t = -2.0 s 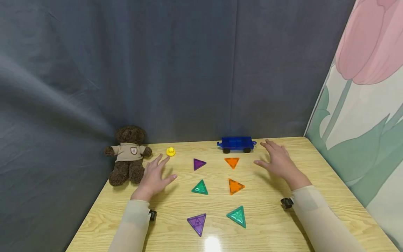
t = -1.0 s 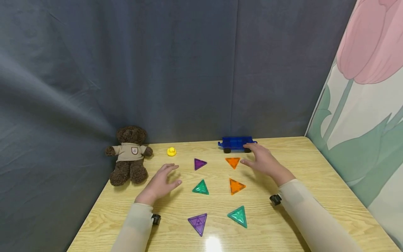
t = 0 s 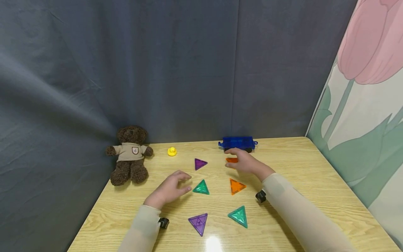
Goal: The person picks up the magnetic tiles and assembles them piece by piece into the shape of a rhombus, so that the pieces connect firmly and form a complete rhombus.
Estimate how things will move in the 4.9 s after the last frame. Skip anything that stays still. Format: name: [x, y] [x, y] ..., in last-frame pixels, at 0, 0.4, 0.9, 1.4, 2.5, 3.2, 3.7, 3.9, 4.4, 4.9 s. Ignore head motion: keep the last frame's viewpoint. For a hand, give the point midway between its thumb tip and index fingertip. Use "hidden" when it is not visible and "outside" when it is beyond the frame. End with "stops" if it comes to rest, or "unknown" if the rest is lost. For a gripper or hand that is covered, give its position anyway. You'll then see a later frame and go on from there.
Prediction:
green triangular magnetic tile: [202, 188] [202, 188] [203, 188] [197, 184] [183, 180] [183, 180] [183, 179] [183, 179] [188, 179] [191, 178]
purple triangular magnetic tile: [200, 164] [200, 164] [200, 164] [200, 164] [199, 164] [200, 164] [205, 165] [205, 165] [207, 166] [208, 167]
left hand: [196, 182] [200, 187] [203, 193] [199, 192] [186, 185] [185, 185] [186, 185] [187, 184] [192, 184] [195, 182]
right hand: [230, 159] [224, 161] [221, 161] [216, 163] [209, 167] [210, 168] [214, 168] [215, 169] [217, 171] [219, 174]

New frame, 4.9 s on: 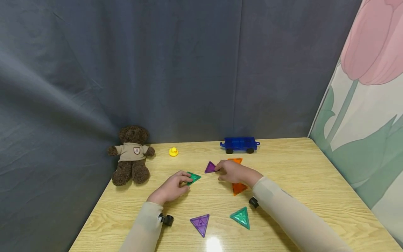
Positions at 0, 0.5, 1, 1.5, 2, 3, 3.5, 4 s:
right hand: [221, 175] [219, 173] [219, 168] stops

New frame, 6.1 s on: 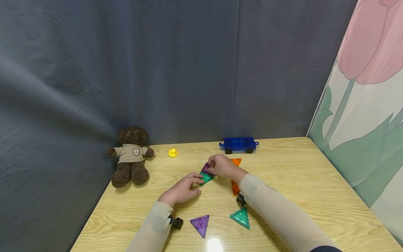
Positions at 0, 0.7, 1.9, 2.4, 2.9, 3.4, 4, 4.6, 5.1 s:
purple triangular magnetic tile: [201, 225] [201, 225] [201, 225] [201, 225] [201, 225] [201, 225] [201, 219] [196, 208] [195, 206]
left hand: [208, 186] [208, 186] [207, 186] [205, 193] [207, 205] [209, 213] [207, 211] [202, 203] [200, 201]
right hand: [213, 170] [214, 175] stops

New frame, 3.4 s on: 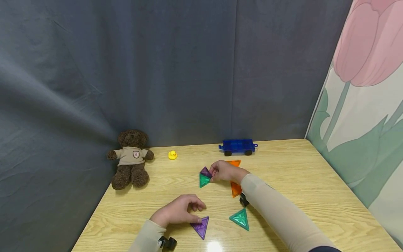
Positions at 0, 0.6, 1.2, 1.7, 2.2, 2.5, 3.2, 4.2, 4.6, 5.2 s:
purple triangular magnetic tile: [201, 226] [200, 221] [195, 210] [194, 207] [194, 207] [193, 206] [194, 208] [192, 204] [192, 202] [193, 199]
left hand: [208, 214] [206, 212] [201, 205] [199, 202] [202, 203] [204, 206] [204, 209] [202, 204] [199, 199] [197, 196]

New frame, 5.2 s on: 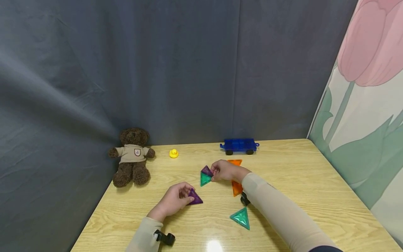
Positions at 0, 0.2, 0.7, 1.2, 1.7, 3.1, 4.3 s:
purple triangular magnetic tile: [194, 198] [193, 197] [192, 192] [190, 185] [189, 180] [195, 176] [199, 175]
left hand: [198, 195] [197, 193] [194, 188] [192, 182] [192, 177] [198, 174] [204, 174]

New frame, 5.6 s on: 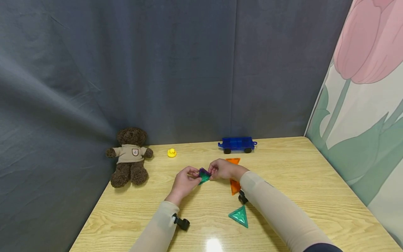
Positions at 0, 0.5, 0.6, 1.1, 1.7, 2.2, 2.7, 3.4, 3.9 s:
green triangular magnetic tile: [204, 178] [205, 180] [205, 180] [206, 180] [204, 181] [201, 182] [196, 182] [193, 182] [193, 182]
purple triangular magnetic tile: [204, 172] [204, 173] [204, 173] [205, 173] [203, 174] [200, 175] [196, 175] [192, 175] [191, 175]
purple triangular magnetic tile: [200, 174] [200, 176] [200, 176] [200, 177] [198, 177] [195, 178] [190, 178] [187, 178] [186, 178]
left hand: [204, 175] [205, 175] [205, 176] [206, 177] [205, 177] [202, 177] [197, 178] [193, 178] [193, 177]
right hand: [214, 177] [214, 177] [214, 177] [215, 178] [226, 174] [237, 178] [242, 184] [241, 186] [237, 185]

